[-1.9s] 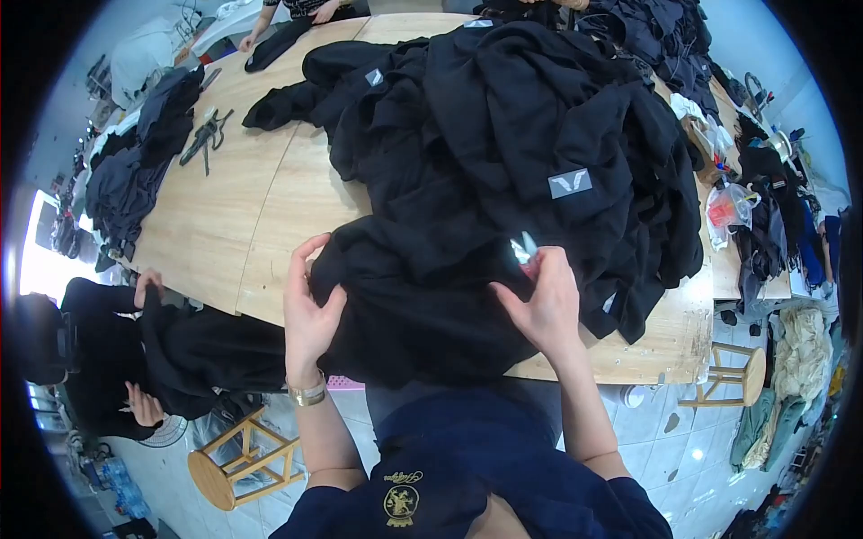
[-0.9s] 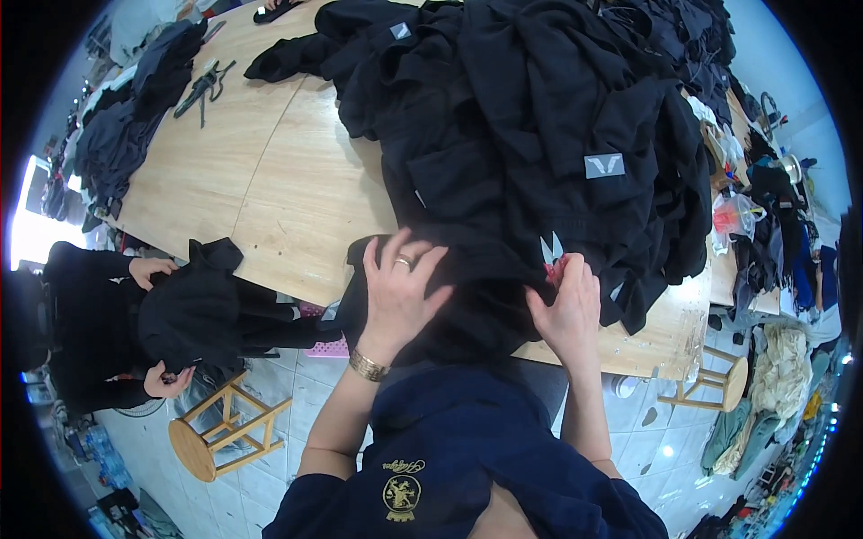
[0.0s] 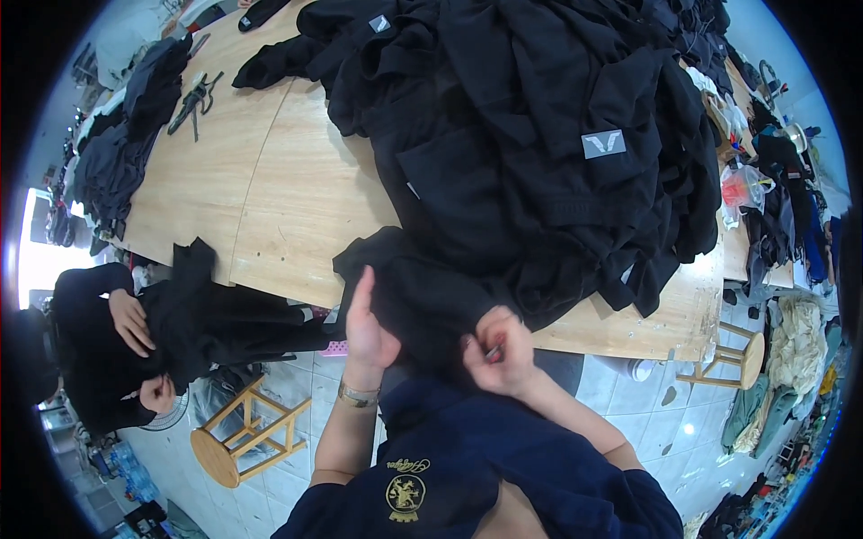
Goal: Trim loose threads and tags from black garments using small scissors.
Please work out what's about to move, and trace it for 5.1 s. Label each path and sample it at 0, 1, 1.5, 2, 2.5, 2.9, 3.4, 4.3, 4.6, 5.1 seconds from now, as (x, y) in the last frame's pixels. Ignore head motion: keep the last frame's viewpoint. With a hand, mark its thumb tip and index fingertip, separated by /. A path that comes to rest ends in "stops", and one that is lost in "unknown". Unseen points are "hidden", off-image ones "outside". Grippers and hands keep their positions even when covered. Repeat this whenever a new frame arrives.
red-handled thread snips: (494, 353) (486, 322) (461, 334) (461, 332) (464, 327) (472, 298) (543, 338) (467, 313) (588, 277) (537, 290)
black garment: (425, 303) (415, 315) (414, 313) (415, 311) (413, 311) (405, 304) (389, 300) (401, 310) (427, 284) (445, 283)
left hand: (364, 269)/(400, 251) (391, 293)/(411, 300) (388, 286)/(407, 302) (389, 286)/(407, 300) (377, 282)/(408, 283) (313, 286)/(381, 262) (233, 282)/(286, 245) (375, 306)/(376, 288) (355, 277)/(345, 252) (437, 288)/(414, 257)
right hand: (466, 338)/(488, 341) (458, 327)/(480, 311) (452, 346)/(480, 337) (455, 345)/(482, 335) (456, 339)/(480, 332) (460, 324)/(484, 300) (509, 307)/(527, 319) (477, 323)/(481, 312) (551, 251)/(575, 268) (513, 276)/(528, 284)

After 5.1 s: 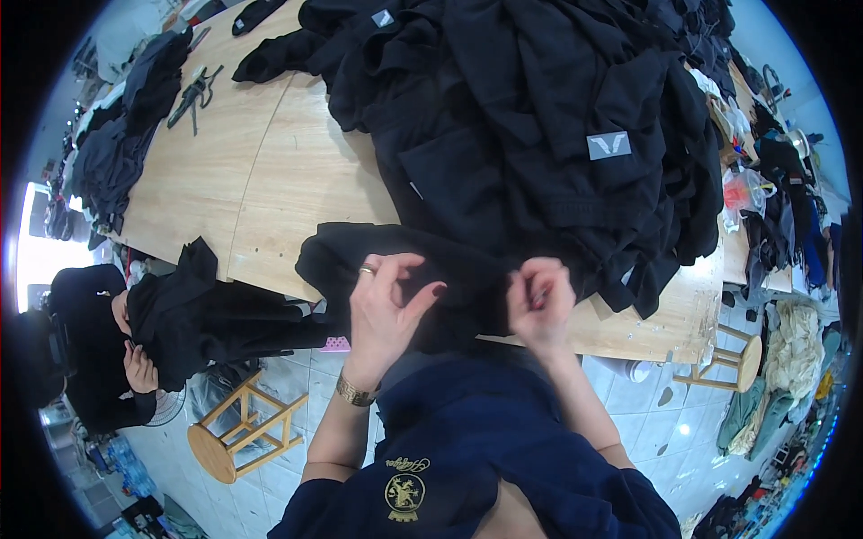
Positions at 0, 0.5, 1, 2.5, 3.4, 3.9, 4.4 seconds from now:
red-handled thread snips: (538, 291) (514, 298) (486, 297) (507, 276) (475, 286) (486, 279) (516, 266)
black garment: (445, 283) (396, 295) (401, 297) (419, 259) (413, 262) (415, 263) (420, 264)
left hand: (436, 288)/(413, 256) (337, 273)/(331, 255) (364, 270)/(363, 257) (387, 255)/(394, 255) (413, 279)/(420, 269) (433, 286)/(443, 287) (428, 283)/(442, 277)
right hand: (514, 276)/(529, 285) (488, 298)/(504, 295) (470, 302)/(487, 288) (482, 285)/(504, 284) (461, 297)/(489, 294) (455, 289)/(480, 280) (494, 280)/(492, 285)

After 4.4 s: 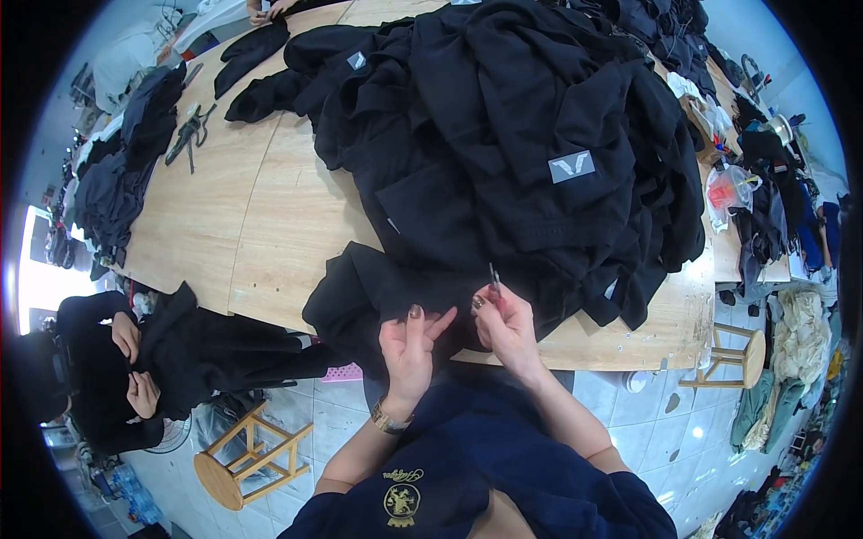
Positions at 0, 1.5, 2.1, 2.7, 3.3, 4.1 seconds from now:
red-handled thread snips: (495, 290) (465, 312) (459, 312) (523, 334) (469, 308) (468, 310)
right hand: (475, 304)/(473, 310) (458, 319)/(477, 316) (450, 316)/(457, 308) (497, 357)/(502, 357) (459, 324)/(479, 313) (457, 323)/(479, 313)

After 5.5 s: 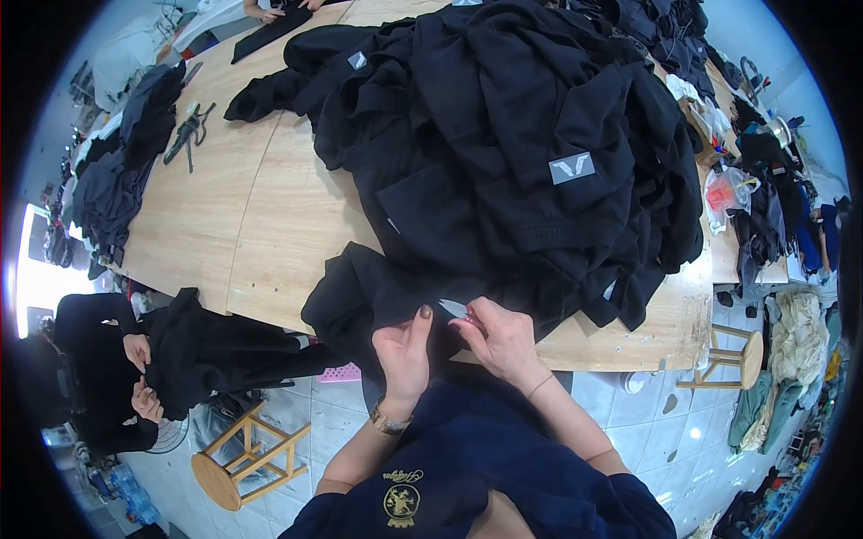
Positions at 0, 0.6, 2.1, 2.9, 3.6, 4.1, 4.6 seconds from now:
red-handled thread snips: (464, 311) (474, 308) (486, 305) (489, 255) (470, 291) stops
black garment: (402, 294) (402, 293) (419, 315) (430, 314) stops
left hand: (426, 313)/(423, 301) (416, 311)/(426, 307) (388, 265)/(404, 279) (429, 261)/(440, 259) (438, 266)/(449, 269) stops
right hand: (454, 324)/(474, 319) (454, 315)/(476, 303) (454, 304)/(469, 293) (480, 269)/(496, 276) (468, 305)/(491, 300) stops

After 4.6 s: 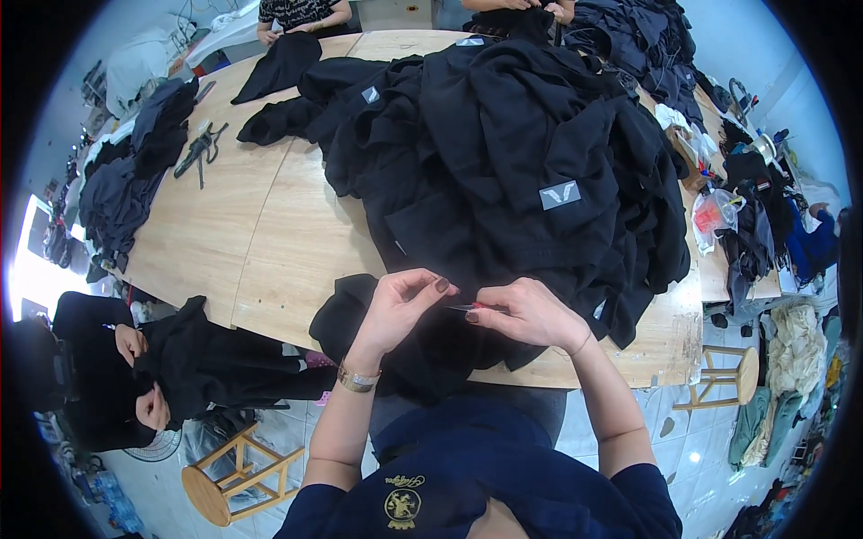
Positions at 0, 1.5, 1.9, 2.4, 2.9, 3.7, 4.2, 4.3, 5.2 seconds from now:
red-handled thread snips: (471, 309) (508, 252) (476, 291) (517, 256) (498, 273) (488, 305) (512, 266) (506, 267) (487, 297)
black garment: (431, 334) (438, 328) (427, 326) (450, 329) (449, 326) (445, 331) (452, 328) (453, 327) (444, 329)
left hand: (442, 284)/(452, 289) (426, 274)/(429, 283) (415, 268)/(420, 279) (446, 297)/(447, 272) (446, 283)/(448, 282) (456, 286)/(458, 282) (458, 296)/(455, 288) (458, 294)/(459, 292) (442, 286)/(451, 297)
right hand: (471, 317)/(492, 317) (469, 283)/(492, 273) (448, 303)/(471, 291) (477, 278)/(501, 277) (493, 275)/(503, 288) (480, 316)/(503, 312) (494, 275)/(506, 286) (493, 278)/(501, 290) (478, 306)/(499, 305)

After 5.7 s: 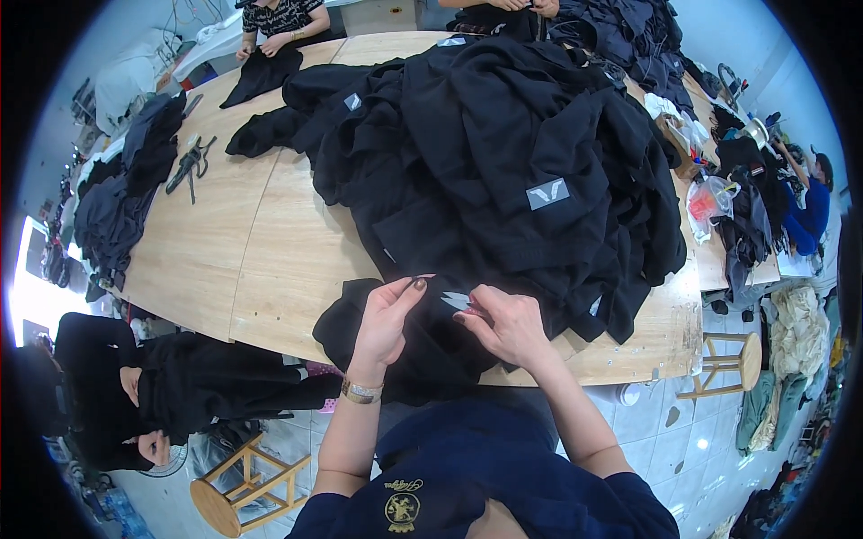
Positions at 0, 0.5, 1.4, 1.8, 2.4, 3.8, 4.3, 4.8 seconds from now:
red-handled thread snips: (467, 305) (462, 301) (516, 253) (492, 276) (529, 289) (566, 319) (489, 276) (496, 287)
black garment: (431, 334) (431, 334) (419, 326) (410, 329) (417, 338) (424, 327) (425, 335) (443, 327)
left hand: (419, 284)/(431, 278) (423, 286)/(435, 277) (331, 291)/(330, 279) (340, 332)/(338, 317) (342, 336)/(341, 315) (358, 277)/(351, 283) (400, 298)/(416, 291) (425, 309)/(431, 316)
right hand: (459, 316)/(480, 308) (455, 313)/(476, 305) (499, 268)/(512, 253) (492, 309)/(494, 286) (497, 335)/(515, 313) (537, 322)/(555, 303) (441, 301)/(472, 299) (462, 297)/(483, 295)

